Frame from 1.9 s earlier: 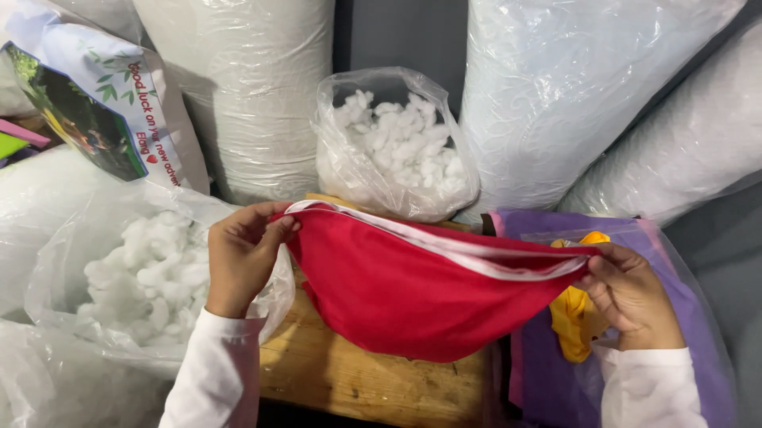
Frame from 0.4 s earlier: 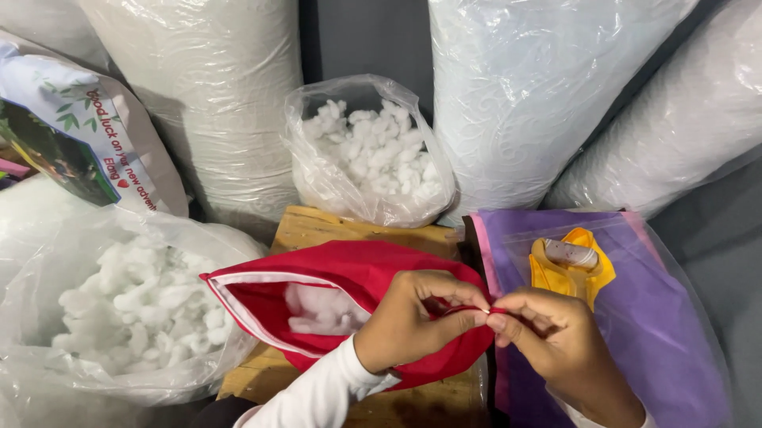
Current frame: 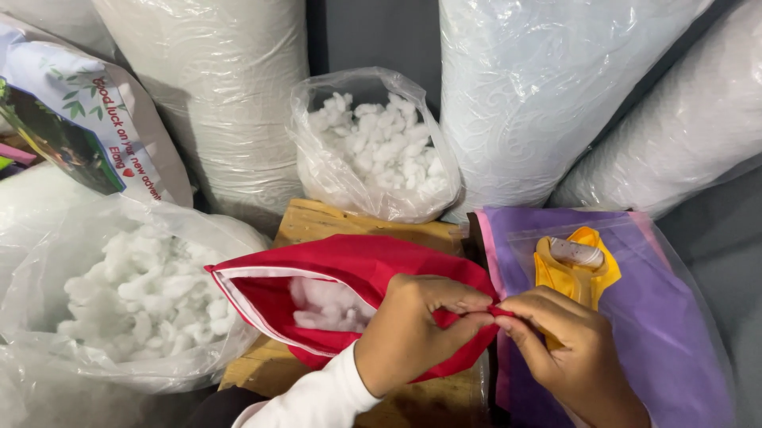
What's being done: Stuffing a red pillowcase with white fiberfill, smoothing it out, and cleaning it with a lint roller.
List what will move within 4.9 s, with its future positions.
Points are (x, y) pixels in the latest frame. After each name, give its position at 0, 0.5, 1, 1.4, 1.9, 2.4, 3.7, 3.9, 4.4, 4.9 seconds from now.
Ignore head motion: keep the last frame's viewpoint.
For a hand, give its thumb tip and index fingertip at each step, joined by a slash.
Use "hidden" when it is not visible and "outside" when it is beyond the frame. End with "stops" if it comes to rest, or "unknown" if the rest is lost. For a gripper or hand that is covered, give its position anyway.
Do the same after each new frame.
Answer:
red stuffed pillowcase: (357, 300) (352, 300) (348, 303) (349, 305) (350, 301) (352, 298) (395, 332) (397, 347) (379, 329) (376, 322)
left hand: (493, 320)/(493, 304) (485, 294)/(471, 309) (488, 308)/(487, 309) (494, 315)/(489, 298) (488, 304)/(486, 298) (433, 274)/(441, 272) (337, 292)/(307, 268) (324, 316)/(328, 294) (342, 290)/(325, 277) (332, 283)/(296, 252)
right hand: (501, 317)/(500, 313) (502, 303)/(499, 301) (505, 310)/(500, 304) (499, 317)/(501, 312) (499, 304)/(502, 298) (521, 303)/(519, 303) (447, 335)/(450, 309) (449, 317)/(453, 304) (430, 302)/(453, 277) (361, 314)/(368, 284)

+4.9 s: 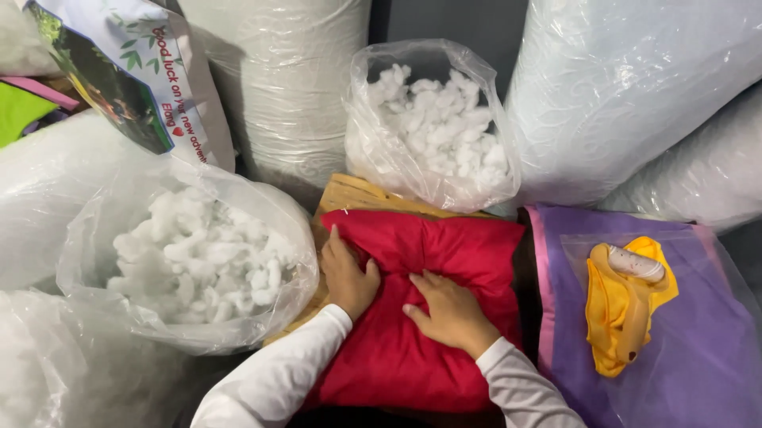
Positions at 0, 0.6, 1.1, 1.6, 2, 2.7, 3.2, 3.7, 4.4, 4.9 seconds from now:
red stuffed pillowcase: (417, 309) (417, 311) (419, 307) (423, 310) (421, 306) (425, 308) (421, 305) (438, 315) (428, 304) (403, 308)
left hand: (373, 264)/(340, 229) (401, 278)/(411, 250) (412, 276)/(417, 250) (420, 345)/(421, 298) (414, 353)/(414, 307) (413, 308)/(397, 258) (376, 304)/(332, 273) (387, 295)/(353, 249) (344, 289)/(339, 238) (414, 318)/(413, 275)
right hand: (404, 300)/(410, 269) (426, 265)/(438, 240) (431, 297)/(445, 265) (410, 347)/(413, 306) (429, 336)/(440, 301) (422, 360)/(432, 319) (440, 338)/(448, 305) (525, 308)/(533, 278) (501, 321)/(530, 284) (413, 348)/(419, 308)

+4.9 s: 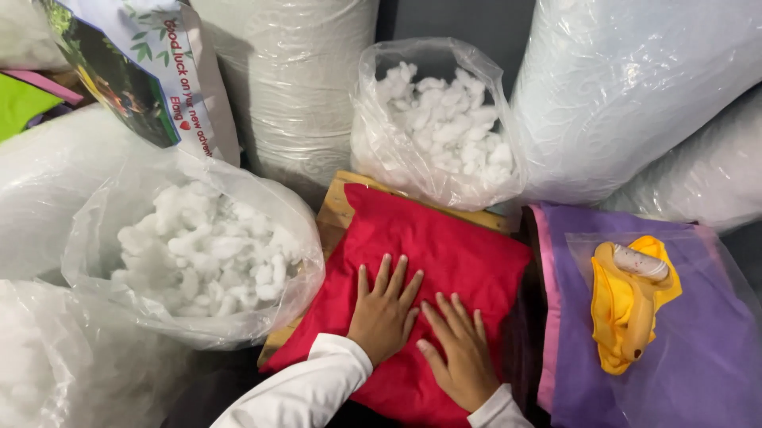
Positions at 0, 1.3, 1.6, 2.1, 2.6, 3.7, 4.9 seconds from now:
red stuffed pillowcase: (411, 303) (410, 303) (408, 306) (430, 319) (437, 314) (422, 302) (437, 312)
left hand: (422, 313)/(421, 271) (405, 313)/(402, 269) (417, 314)/(406, 269) (419, 316)/(389, 277) (407, 320)/(391, 262) (431, 360)/(407, 276) (411, 297)/(400, 250)
right hand: (420, 343)/(427, 304) (390, 289)/(388, 253) (419, 349)/(415, 309) (449, 350)/(487, 299) (480, 344)/(496, 300) (414, 269)/(421, 236) (447, 286)/(455, 264)

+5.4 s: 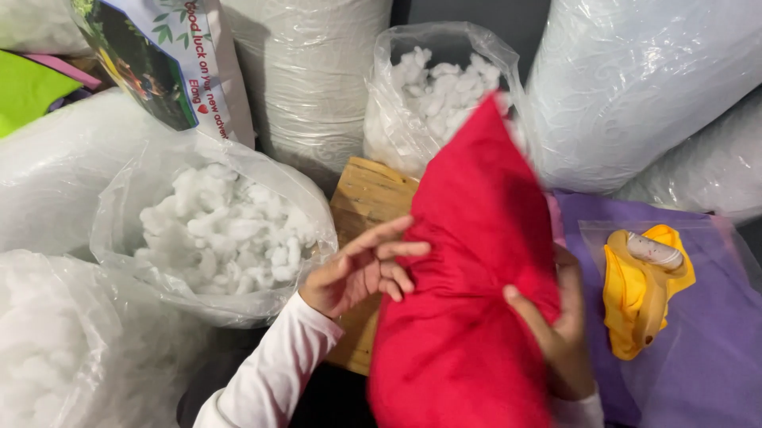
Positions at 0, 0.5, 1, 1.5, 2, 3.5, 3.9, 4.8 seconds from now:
red stuffed pillowcase: (470, 291) (438, 314) (431, 307) (431, 273) (427, 281) (429, 286) (433, 286) (517, 245)
left hand: (352, 267)/(411, 223) (431, 308)/(435, 261) (414, 286)/(386, 238) (378, 266)/(382, 229) (409, 282)/(406, 244) (347, 242)/(331, 223) (417, 298)/(416, 264) (388, 259)/(380, 245)
right hand: (509, 288)/(545, 251) (516, 316)/(537, 282) (431, 284)/(445, 248) (418, 241)/(433, 207) (442, 246)/(457, 217) (424, 323)/(437, 289) (389, 326)/(392, 287) (589, 307)/(598, 285)

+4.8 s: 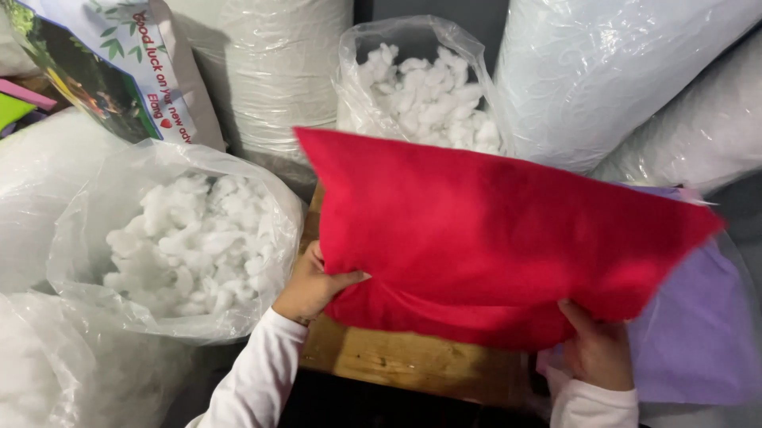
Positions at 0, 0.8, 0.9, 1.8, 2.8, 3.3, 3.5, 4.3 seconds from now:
red stuffed pillowcase: (488, 238) (410, 285) (411, 283) (414, 281) (408, 278) stops
yellow-handled lint roller: (624, 255) (624, 255) (624, 255) (624, 255) (633, 251) (387, 244) (378, 210) (419, 348)
left hand: (365, 261)/(357, 247) (414, 308)/(403, 261) (402, 310)/(396, 266) (391, 280)/(369, 241) (329, 251)/(300, 239) (329, 256)/(294, 251) (333, 245)/(297, 247) (351, 343)/(335, 254)
right hand: (566, 293)/(574, 269) (426, 312)/(430, 274) (401, 316)/(405, 282) (411, 297)/(421, 266) (637, 281)/(653, 247) (395, 271)/(392, 242) (382, 233)/(382, 210) (437, 391)/(432, 358)

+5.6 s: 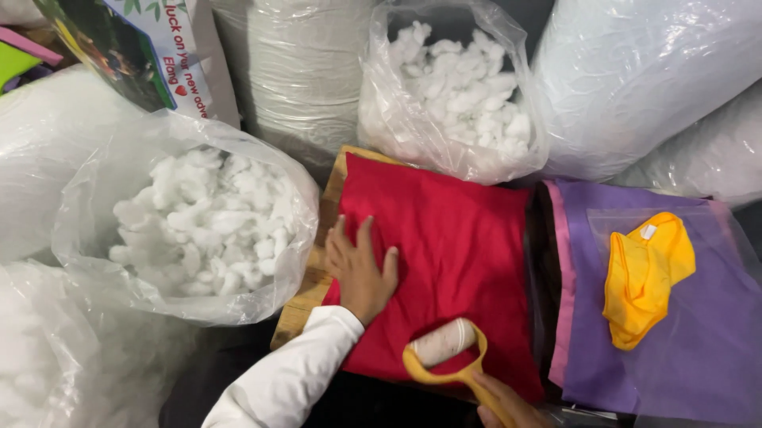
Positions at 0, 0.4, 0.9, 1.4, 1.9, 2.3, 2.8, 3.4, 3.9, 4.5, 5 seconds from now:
red stuffed pillowcase: (431, 273) (431, 273) (431, 273) (431, 273) (431, 273) (431, 273) (431, 273) (431, 273) (424, 272) (521, 368) (455, 281)
yellow-handled lint roller: (456, 363) (448, 225) (442, 284) (503, 344) (509, 205) (512, 358) (522, 261) (509, 335) (494, 332) outside (580, 192)
left hand: (393, 252)/(369, 221) (415, 274)/(398, 238) (394, 253)/(385, 231) (448, 291)/(435, 244) (445, 307)/(438, 260) (463, 339)/(465, 312) (468, 368)/(470, 363) (461, 373)/(467, 364) (380, 327)/(416, 297) (336, 300)/(353, 274) (444, 303)/(444, 247)
right hand: (482, 410)/(475, 372) (448, 246)/(452, 224) (446, 316)/(449, 287) (515, 385)/(512, 356) (511, 219)/(515, 204) (524, 398)/(524, 367) (524, 286)/(527, 263) (518, 366)/(520, 339) (495, 386)/(510, 363) (687, 384)/(694, 365) (562, 220)/(568, 215)

